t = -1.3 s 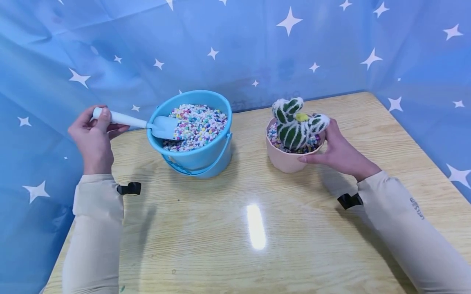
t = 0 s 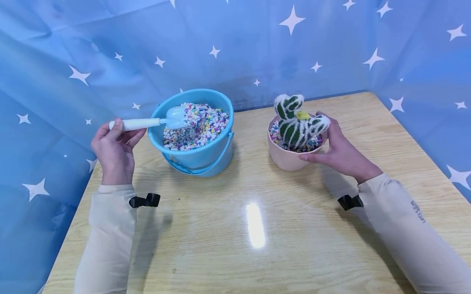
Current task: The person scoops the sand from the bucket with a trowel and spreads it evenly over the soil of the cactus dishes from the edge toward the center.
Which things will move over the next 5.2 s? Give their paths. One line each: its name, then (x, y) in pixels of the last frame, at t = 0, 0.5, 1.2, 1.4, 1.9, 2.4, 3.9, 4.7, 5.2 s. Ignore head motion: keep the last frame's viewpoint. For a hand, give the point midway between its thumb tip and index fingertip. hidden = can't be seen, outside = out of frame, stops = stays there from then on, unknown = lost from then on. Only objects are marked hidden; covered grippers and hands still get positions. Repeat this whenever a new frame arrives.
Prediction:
light blue trowel: (156, 122) (161, 118) (197, 113) (206, 112) (223, 111) (231, 114) (242, 121) (250, 121) (254, 121)
left hand: (126, 118) (132, 116) (165, 106) (174, 105) (192, 99) (201, 101) (217, 99) (232, 94) (238, 92)

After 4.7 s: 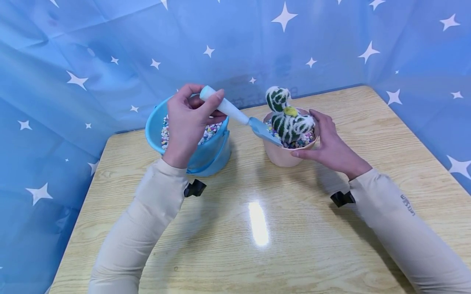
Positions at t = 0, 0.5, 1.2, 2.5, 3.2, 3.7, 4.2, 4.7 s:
light blue trowel: (242, 118) (245, 119) (243, 114) (143, 113) (138, 108) (141, 113) (148, 121) (147, 123)
left hand: (223, 92) (228, 90) (228, 84) (112, 90) (122, 82) (121, 87) (121, 101) (117, 107)

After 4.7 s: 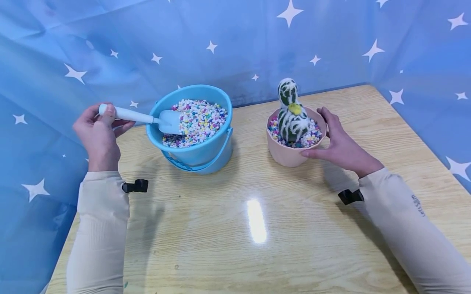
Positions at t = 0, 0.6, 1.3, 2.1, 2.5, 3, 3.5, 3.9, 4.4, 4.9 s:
light blue trowel: (149, 119) (152, 118) (177, 114) (197, 109) (207, 106) (217, 108) (223, 110) (228, 111) (233, 114) (236, 116)
left hand: (118, 103) (121, 111) (145, 107) (163, 102) (175, 98) (187, 97) (193, 96) (199, 96) (206, 97) (212, 97)

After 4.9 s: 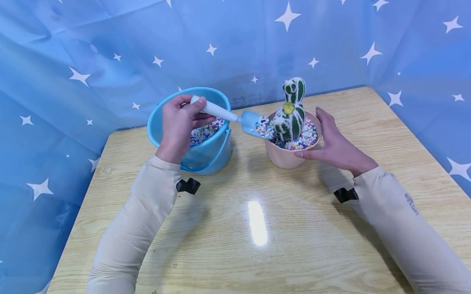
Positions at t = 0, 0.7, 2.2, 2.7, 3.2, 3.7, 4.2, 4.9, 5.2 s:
light blue trowel: (233, 117) (235, 117) (227, 106) (181, 100) (139, 111) (143, 112) (148, 124) (147, 126) (144, 127)
left hand: (210, 99) (213, 97) (208, 82) (145, 81) (111, 85) (131, 84) (118, 102) (114, 113) (110, 117)

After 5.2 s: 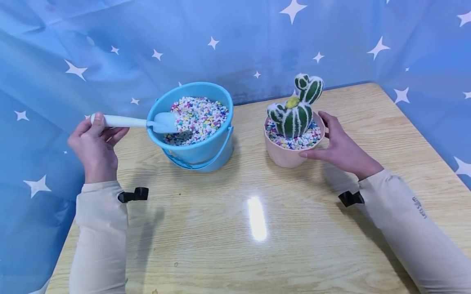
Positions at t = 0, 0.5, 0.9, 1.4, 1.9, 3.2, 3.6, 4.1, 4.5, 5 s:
light blue trowel: (143, 123) (145, 119) (167, 114) (194, 111) (208, 112) (228, 116) (232, 117) (234, 113) (234, 109) (235, 103)
left hand: (108, 113) (112, 114) (134, 109) (158, 106) (172, 104) (195, 100) (200, 97) (206, 89) (212, 81) (219, 77)

